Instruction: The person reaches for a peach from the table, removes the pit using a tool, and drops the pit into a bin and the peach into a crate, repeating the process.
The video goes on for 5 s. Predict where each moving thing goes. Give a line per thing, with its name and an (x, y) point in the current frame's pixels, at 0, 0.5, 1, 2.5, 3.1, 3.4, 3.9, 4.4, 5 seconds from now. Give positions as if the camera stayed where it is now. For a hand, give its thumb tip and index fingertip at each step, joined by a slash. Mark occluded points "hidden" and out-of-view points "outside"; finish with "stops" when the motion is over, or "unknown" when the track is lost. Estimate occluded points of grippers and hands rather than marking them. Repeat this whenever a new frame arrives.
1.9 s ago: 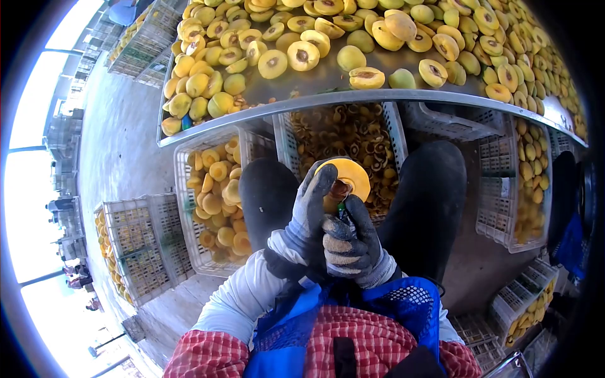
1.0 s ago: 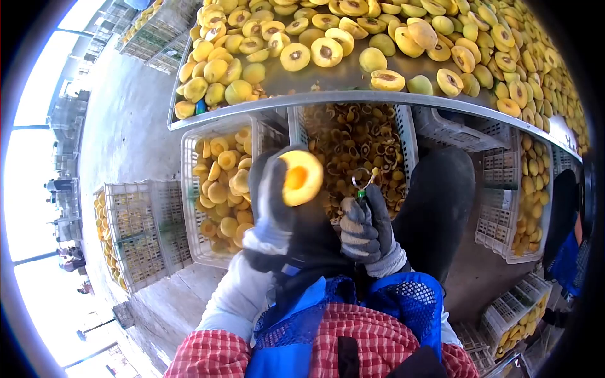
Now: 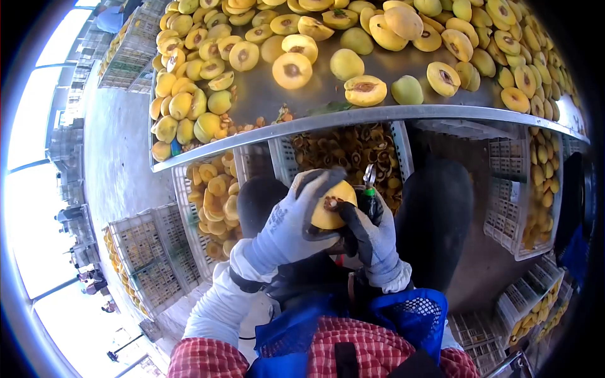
green-handled pitting tool: (370, 191) (324, 242) (325, 259) (373, 192) (336, 236) (327, 258) (330, 239) (370, 194) (340, 236)
yellow peach half: (332, 203) (297, 233) (316, 244) hidden hidden hidden hidden hidden hidden
yellow peach half: (292, 71) (292, 71) (292, 71) (321, 110) (315, 225) (325, 246) hidden hidden hidden
yellow peach half: (301, 47) (301, 47) (301, 47) (301, 47) (301, 47) (301, 47) (301, 47) (321, 77) (324, 220)
left hand: (331, 226)/(336, 170) (287, 224)/(295, 200) (317, 237)/(333, 214) (324, 108)/(314, 90) (312, 214)/(308, 192) (319, 227)/(334, 207) (233, 188)/(213, 167) (325, 77)/(308, 59) (316, 209)/(321, 190)
right hand: (346, 202)/(345, 191) (321, 252)/(320, 239) (336, 249)/(318, 287) (373, 199)/(355, 206) (327, 250)/(329, 239) (337, 249)/(320, 285) (344, 230)/(326, 262) (377, 196)/(352, 216) (333, 249)/(331, 233)

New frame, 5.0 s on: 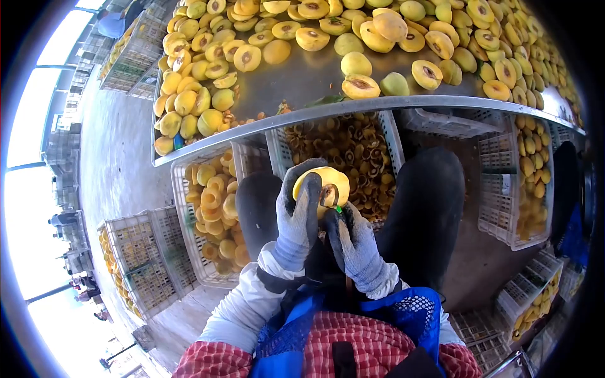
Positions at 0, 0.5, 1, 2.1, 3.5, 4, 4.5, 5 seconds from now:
green-handled pitting tool: (338, 209) (335, 222) (333, 227) (362, 189) (327, 234) (314, 247) (314, 244) (334, 220)
yellow peach half: (323, 188) (322, 205) (332, 209) hidden hidden hidden hidden hidden
yellow peach half: (360, 87) (360, 87) (360, 87) (368, 85) (323, 202) (314, 214) (323, 210) (213, 215)
left hand: (315, 177)/(319, 164) (317, 197)/(315, 182) (330, 201)/(331, 189) (379, 87)/(359, 76) (320, 193)/(323, 185) (310, 207)/(316, 199) (303, 202)/(313, 201) (211, 214)/(202, 209)
right hand: (332, 220)/(329, 207) (332, 232)/(325, 227) (340, 227)/(325, 249) (371, 188)/(352, 213) (338, 220)/(323, 257) (326, 234)/(315, 270) (324, 229)/(315, 263) (344, 214)/(333, 243)

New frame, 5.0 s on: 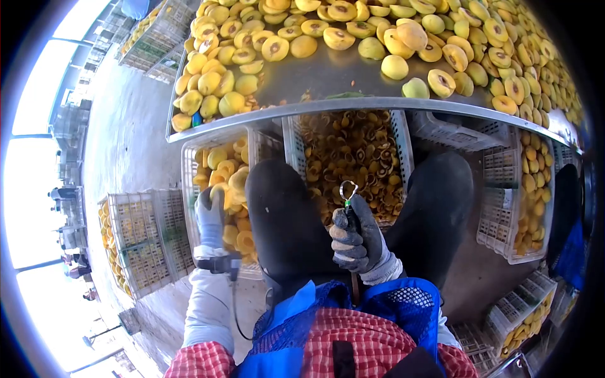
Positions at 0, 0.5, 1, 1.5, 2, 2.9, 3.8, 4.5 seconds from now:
green-handled pitting tool: (348, 202) (370, 168) (377, 170) (358, 187) (357, 204) (351, 216) (350, 206) (385, 161)
large orange-yellow peach half: (411, 35) (417, 34) (343, 62) (332, 162) (338, 187) (344, 195) (253, 187) hidden
large yellow peach half: (397, 44) (365, 65) (329, 91) (320, 88) (320, 88) (320, 88) (320, 88) (333, 69)
yellow peach half: hidden hidden (315, 42) (280, 65) stops
left hand: (220, 193)/(212, 188) (425, 48)/(416, 17) (354, 75)/(345, 44) (338, 164)/(334, 140) (336, 179)/(337, 161) (346, 189)/(351, 178) (244, 181)/(240, 171) (340, 85)/(334, 60)
right hand: (357, 199)/(346, 223) (375, 171)/(356, 192) (381, 172)/(361, 191) (351, 201)/(354, 194) (352, 213)/(359, 207) (356, 219)/(340, 246) (360, 200)/(354, 230) (390, 163)/(366, 175)

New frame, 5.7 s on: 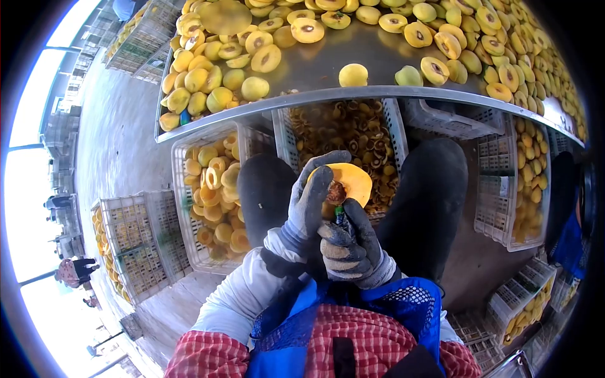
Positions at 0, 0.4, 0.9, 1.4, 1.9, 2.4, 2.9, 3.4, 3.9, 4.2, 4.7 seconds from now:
green-handled pitting tool: (339, 213) (329, 209) (349, 168) (333, 178) (330, 197) (346, 195) (333, 207) (342, 208) (332, 228) (336, 213) (349, 173)
large yellow peach half: (344, 185) (220, 189) hidden hidden hidden hidden hidden hidden hidden hidden hidden
greenish-yellow peach half: (255, 89) (255, 89) (278, 111) (319, 155) (320, 177) (320, 186) (314, 188) (325, 192) (332, 202) (239, 198) hidden
yellow peach half: (266, 59) (266, 59) (266, 59) (266, 59) (266, 59) (266, 59) (266, 59) (266, 59) (266, 59) (266, 59) (279, 53)
left hand: (324, 170)/(340, 156) (223, 185)/(211, 173) (270, 86)/(252, 70) (306, 149)/(320, 131) (309, 171)/(318, 154) (318, 183)/(322, 167) (302, 179)/(308, 165) (316, 183)/(325, 170) (327, 186)/(343, 184) (243, 198)/(233, 182) (277, 61)/(264, 44)
right hand: (349, 199)/(344, 239) (342, 201)/(332, 238) (359, 164)/(339, 194) (331, 184)/(327, 178) (329, 210)/(330, 193) (335, 209)/(336, 197) (331, 222)/(335, 211) (334, 218)/(328, 211) (343, 217)/(331, 254) (346, 205)/(337, 239) (359, 170)/(340, 196)

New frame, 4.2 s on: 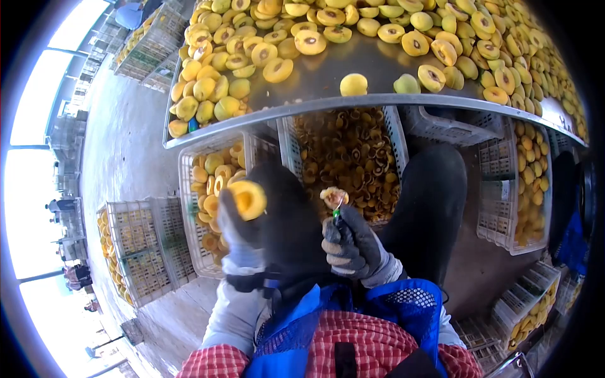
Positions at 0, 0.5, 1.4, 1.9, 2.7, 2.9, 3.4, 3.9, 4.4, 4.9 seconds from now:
green-handled pitting tool: (337, 214) (349, 177) (344, 196) (345, 198) (383, 155) (366, 175) (356, 201) (360, 179) (358, 204) (345, 206)
yellow peach half: (278, 70) (283, 65) (331, 176) (233, 185) hidden hidden hidden hidden hidden hidden
small pale yellow peach half: (354, 85) (354, 85) (354, 85) (354, 85) (369, 133) (353, 153) (344, 178) (337, 176) (339, 193) (333, 189)
left hand: (248, 200)/(239, 186) (281, 72)/(269, 56) (328, 163)/(334, 154) (231, 183)/(223, 174) (366, 127)/(372, 111) (353, 140)/(355, 128) (347, 168)/(348, 151) (341, 171)/(347, 159) (334, 183)/(337, 172) (316, 174)/(330, 165)
right hand: (346, 206)/(338, 238) (358, 173)/(341, 198) (337, 206)/(331, 203) (355, 192)/(345, 220) (376, 161)/(369, 162) (361, 182)/(359, 177) (347, 210)/(339, 198) (352, 197)/(359, 178) (342, 216)/(356, 203) (338, 218)/(345, 209)

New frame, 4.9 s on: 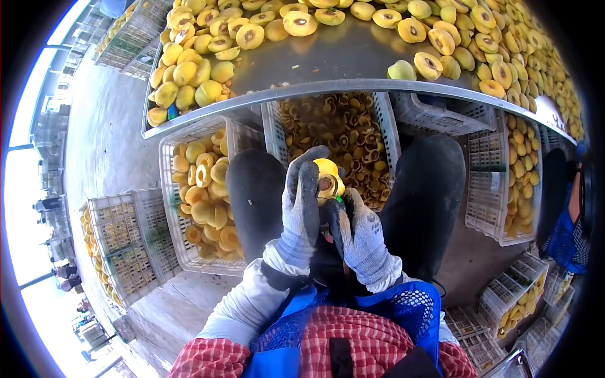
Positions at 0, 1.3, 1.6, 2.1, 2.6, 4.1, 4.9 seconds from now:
green-handled pitting tool: (338, 198) (328, 200) (368, 157) (396, 131) (382, 144) (336, 198) hidden
small pale yellow peach half: (326, 180) (217, 204) hidden hidden hidden hidden hidden
golden peach half: (411, 30) (411, 30) (411, 30) (373, 38) (324, 53) (317, 183) (326, 176)
golden peach half: (441, 41) (441, 41) (441, 41) (384, 48) (297, 75) (267, 65) (267, 65)
left hand: (308, 164)/(322, 154) (212, 206)/(209, 196) (285, 109)/(273, 80) (451, 48)/(456, 30) (333, 64)/(323, 42) (313, 171)/(319, 157) (335, 178)/(329, 152)
right hand: (332, 211)/(338, 202) (341, 191)/(323, 218) (380, 154)/(357, 190) (399, 132)/(381, 146) (383, 147)/(363, 164) (327, 207)/(319, 206) (344, 193)/(325, 224)

